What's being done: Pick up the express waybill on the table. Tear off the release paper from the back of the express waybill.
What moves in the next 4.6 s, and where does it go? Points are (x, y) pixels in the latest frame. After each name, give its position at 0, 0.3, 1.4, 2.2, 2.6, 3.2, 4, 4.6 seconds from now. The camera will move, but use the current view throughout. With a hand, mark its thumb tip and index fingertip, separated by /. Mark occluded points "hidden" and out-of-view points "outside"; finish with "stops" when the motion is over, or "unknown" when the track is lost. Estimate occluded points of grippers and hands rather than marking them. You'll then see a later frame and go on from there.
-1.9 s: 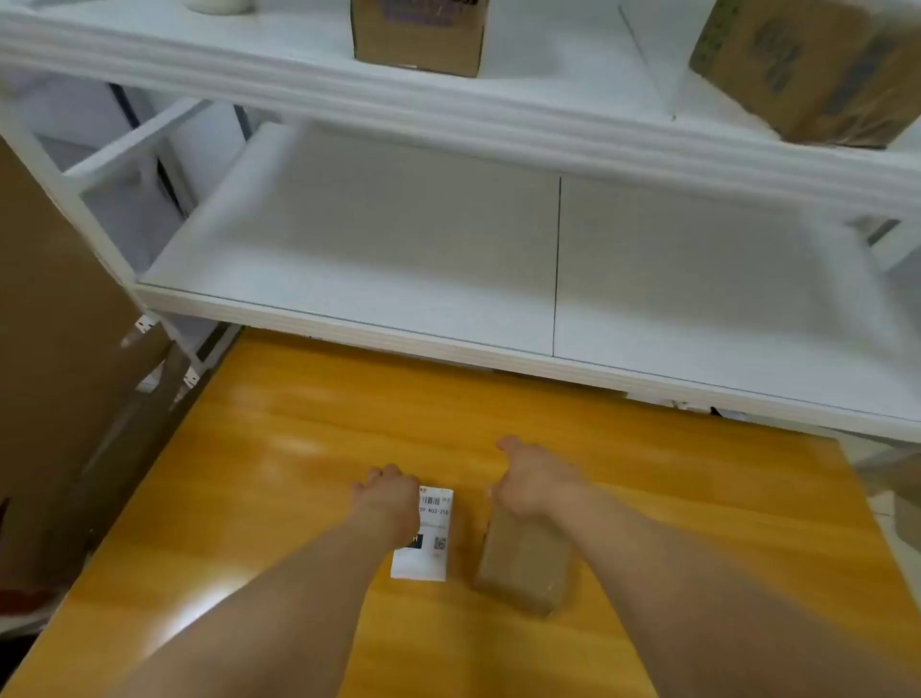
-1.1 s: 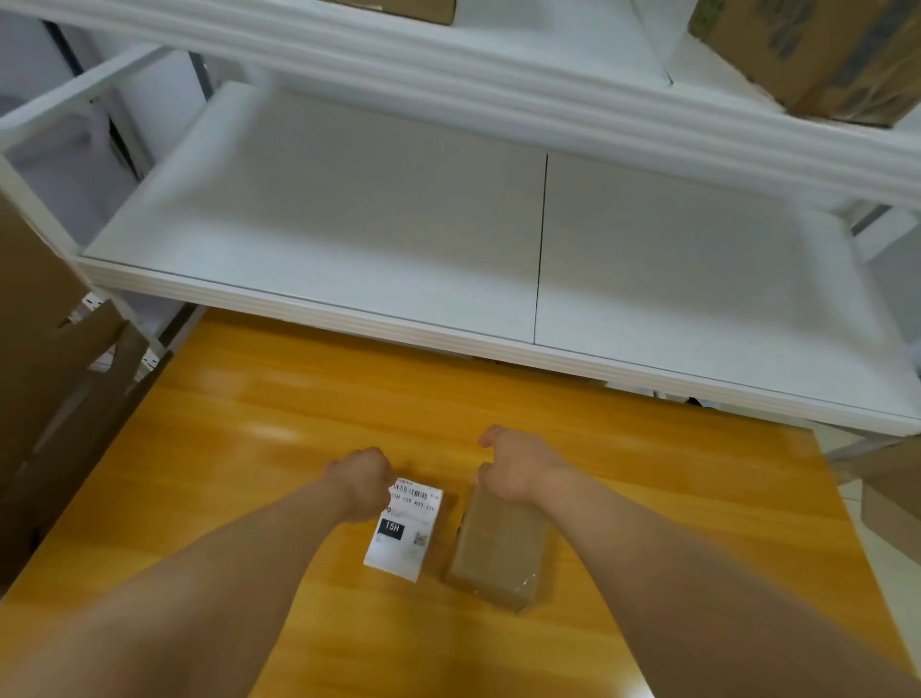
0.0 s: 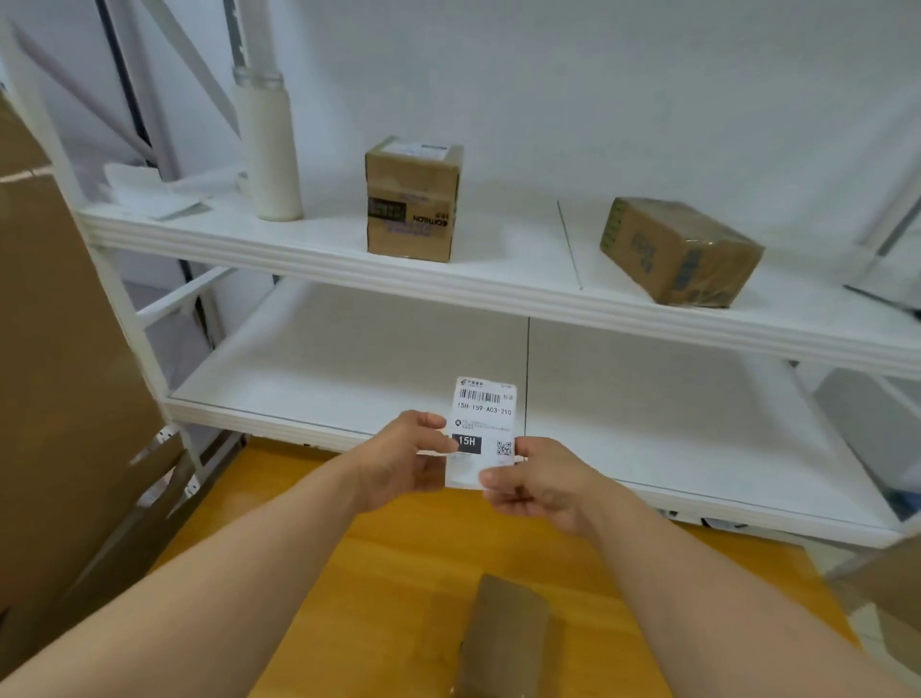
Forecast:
white printed express waybill: (482, 433) (498, 430) (493, 394) (493, 394) (493, 395) (477, 409) (491, 436) (501, 435)
left hand: (456, 450)/(450, 432) (474, 484)/(472, 466) (477, 465)/(480, 442) (485, 474)/(501, 441) (481, 471)/(499, 442) (486, 461)/(490, 459) (502, 449)/(497, 445) (477, 433)/(482, 435)
right hand: (480, 485)/(480, 460) (492, 480)/(497, 454) (476, 466)/(457, 429) (501, 463)/(487, 427) (500, 464)/(486, 428) (499, 463)/(486, 437) (502, 437)/(492, 440) (497, 435)/(492, 427)

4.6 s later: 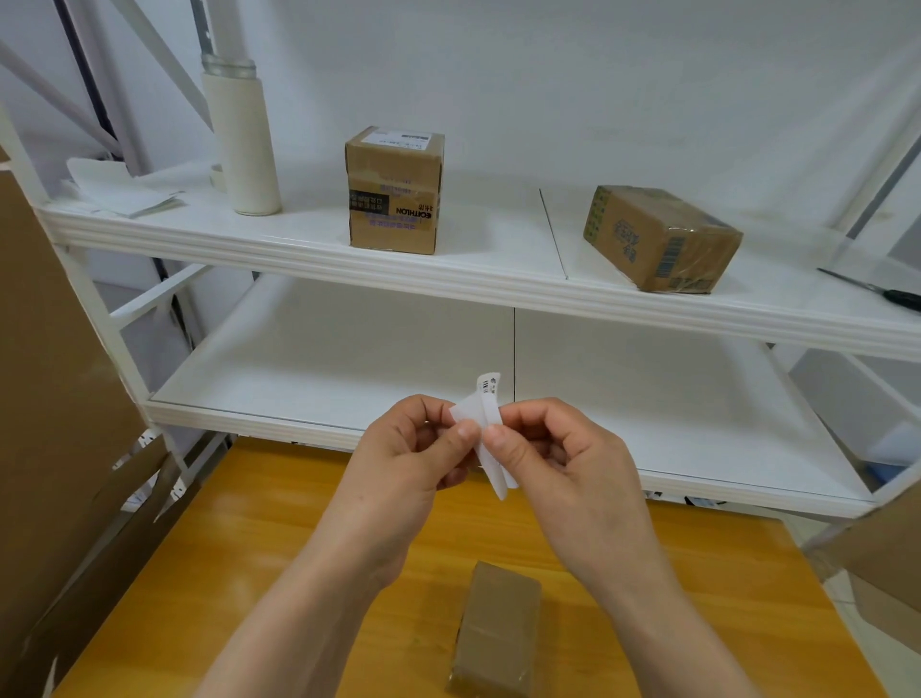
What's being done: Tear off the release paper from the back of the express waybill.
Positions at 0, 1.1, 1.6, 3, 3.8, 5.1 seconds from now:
white printed express waybill: (494, 429) (510, 428) (498, 424) (504, 416) (504, 420) (518, 427)
blank white release paper: (466, 412) (473, 440) (467, 440) (445, 437) (455, 443) (447, 459)
left hand: (469, 427)/(474, 429) (479, 448)/(474, 418) (464, 446)/(483, 439) (466, 428)/(452, 399) (457, 428)/(462, 402) (466, 465)/(474, 423)
right hand: (490, 429)/(484, 421) (512, 427)/(505, 424) (508, 421)/(495, 429) (513, 421)/(506, 426) (517, 422)/(512, 427) (544, 422)/(539, 418)

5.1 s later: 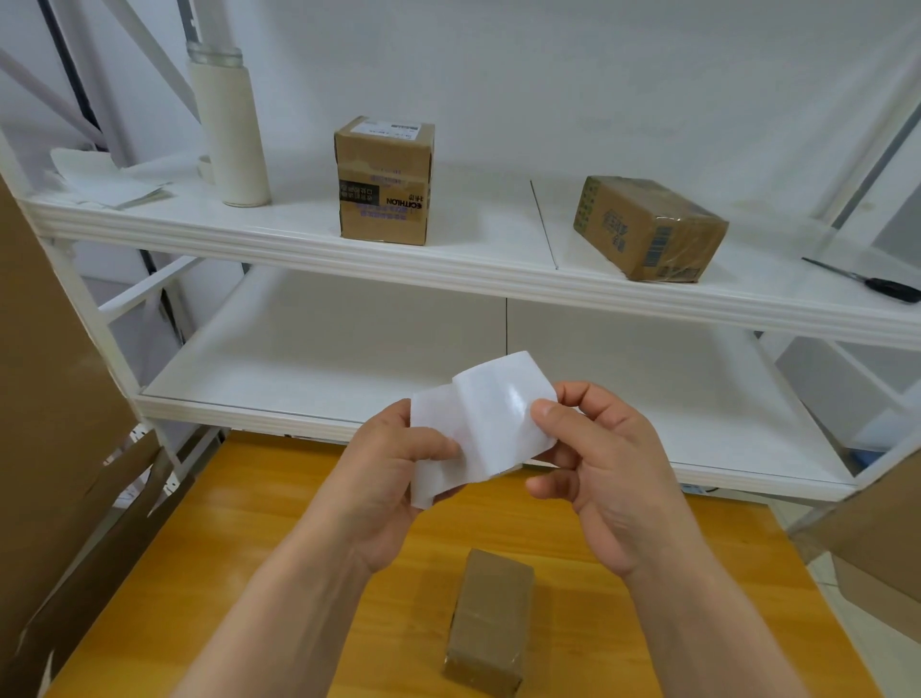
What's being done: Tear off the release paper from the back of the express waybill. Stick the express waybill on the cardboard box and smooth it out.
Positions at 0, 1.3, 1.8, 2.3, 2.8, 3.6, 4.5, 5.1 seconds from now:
white printed express waybill: (508, 412) (514, 410) (510, 407) (501, 403) (504, 406) (492, 433) (472, 449) (458, 448)
blank white release paper: (439, 443) (458, 464) (452, 462) (437, 465) (426, 479) (394, 530) (393, 579) (393, 579)
left hand: (458, 449)/(465, 409) (453, 440)/(456, 418) (448, 439)/(450, 439) (431, 437)/(436, 436) (421, 448)/(423, 449) (379, 511)/(380, 507) (397, 464)/(395, 463) (426, 459)/(445, 435)
right hand: (533, 407)/(528, 402) (539, 400)/(531, 400) (537, 396)/(533, 396) (536, 394)/(532, 390) (540, 398)/(538, 394) (506, 427)/(504, 420) (489, 446)/(484, 443) (475, 460)/(461, 453)

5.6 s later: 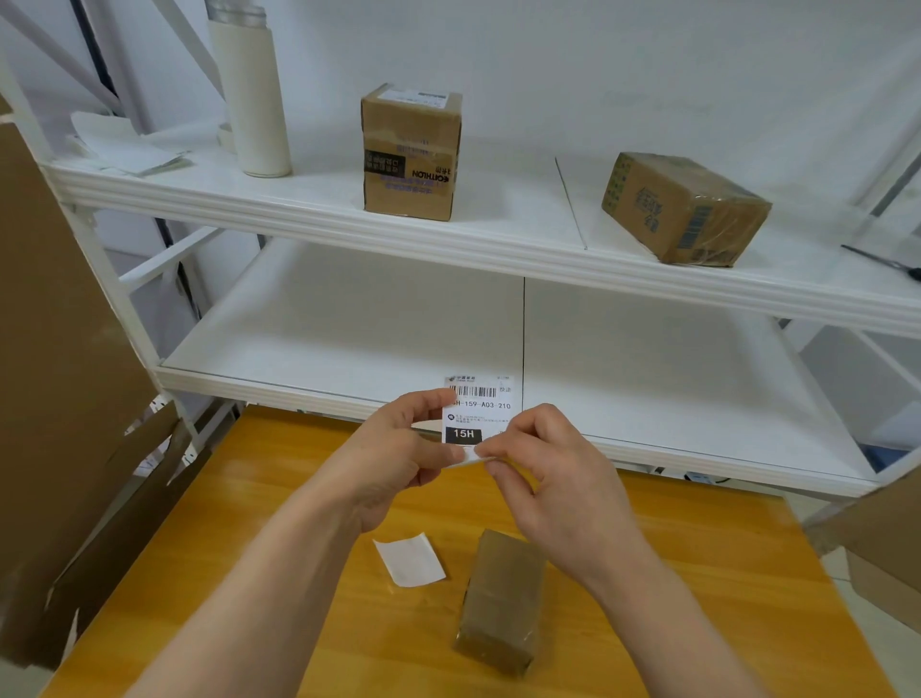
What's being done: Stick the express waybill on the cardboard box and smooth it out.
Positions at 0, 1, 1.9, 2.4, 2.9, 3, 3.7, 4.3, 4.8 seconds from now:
white printed express waybill: (478, 419) (500, 427) (518, 521) (516, 568) (511, 597) stops
left hand: (464, 454)/(461, 396) (477, 473)/(480, 378) (487, 535)/(496, 497) (484, 576)/(493, 549) (482, 593)/(491, 574) (484, 583)/(491, 567) (483, 567)/(467, 543) stops
right hand: (486, 462)/(476, 445) (522, 467)/(516, 380) (531, 557)/(537, 492) (529, 607)/(532, 545) (525, 635)/(527, 576) (524, 625)/(526, 568) (520, 621)/(523, 563) stops

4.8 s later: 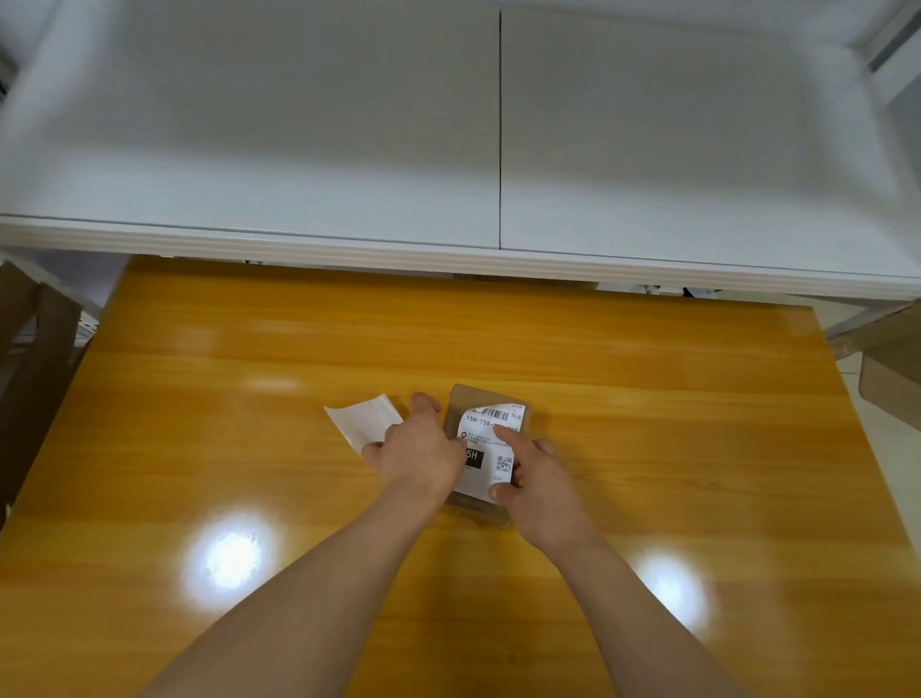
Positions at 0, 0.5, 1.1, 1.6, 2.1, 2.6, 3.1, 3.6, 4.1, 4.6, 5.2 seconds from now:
white printed express waybill: (486, 453) (485, 455) (472, 454) stops
left hand: (450, 435)/(431, 405) (451, 440)/(427, 403) (446, 445)/(417, 438) (447, 453)/(460, 438) (445, 448)/(459, 411) (445, 450)/(461, 408) (449, 451)/(460, 408) (458, 459)/(483, 402) (453, 469)/(454, 444) (456, 497)/(456, 445) (470, 495)/(457, 446)
right hand: (496, 487)/(498, 425) (495, 487)/(495, 425) (494, 468)/(488, 415) (488, 469)/(478, 422) (483, 473)/(470, 424) (472, 461)/(479, 394) (478, 457)/(491, 396) (482, 455)/(480, 400) (474, 477)/(479, 462) (464, 490)/(475, 469) (500, 490)/(494, 478)

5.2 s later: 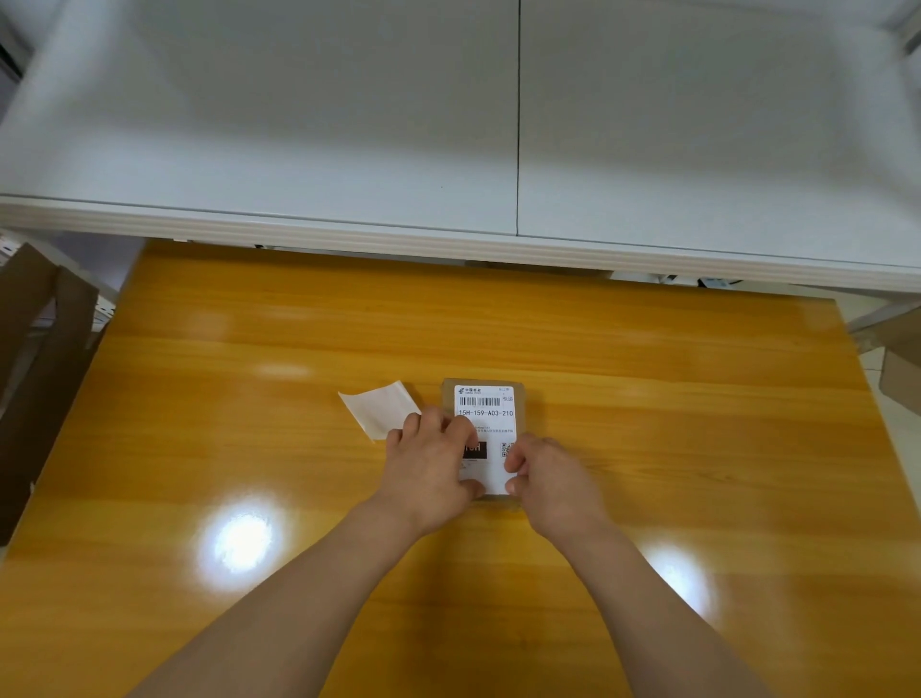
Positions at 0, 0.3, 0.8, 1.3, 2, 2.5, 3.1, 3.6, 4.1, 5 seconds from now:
white printed express waybill: (485, 439) (486, 438) (483, 439) (485, 441) (485, 448) (489, 454) (487, 457) stops
small plain taped cardboard box: (484, 442) (484, 442) (484, 442) (482, 444) (481, 451) (484, 457) (484, 458) stops
left hand: (485, 483)/(472, 433) (484, 485)/(472, 433) (460, 449)/(464, 424) (471, 447)/(447, 363) (461, 431)/(452, 384) (459, 406)/(452, 385) (485, 431)/(462, 392) (487, 444)/(464, 386) (480, 441)/(458, 387) (479, 421)/(464, 393)
right hand: (515, 478)/(509, 466) (528, 479)/(511, 469) (502, 457)/(491, 444) (474, 441)/(481, 373) (469, 438)/(468, 387) (475, 405)/(474, 385) (485, 389)/(474, 386) (489, 438)/(487, 384) (491, 437)/(485, 387) (497, 410)/(487, 389)

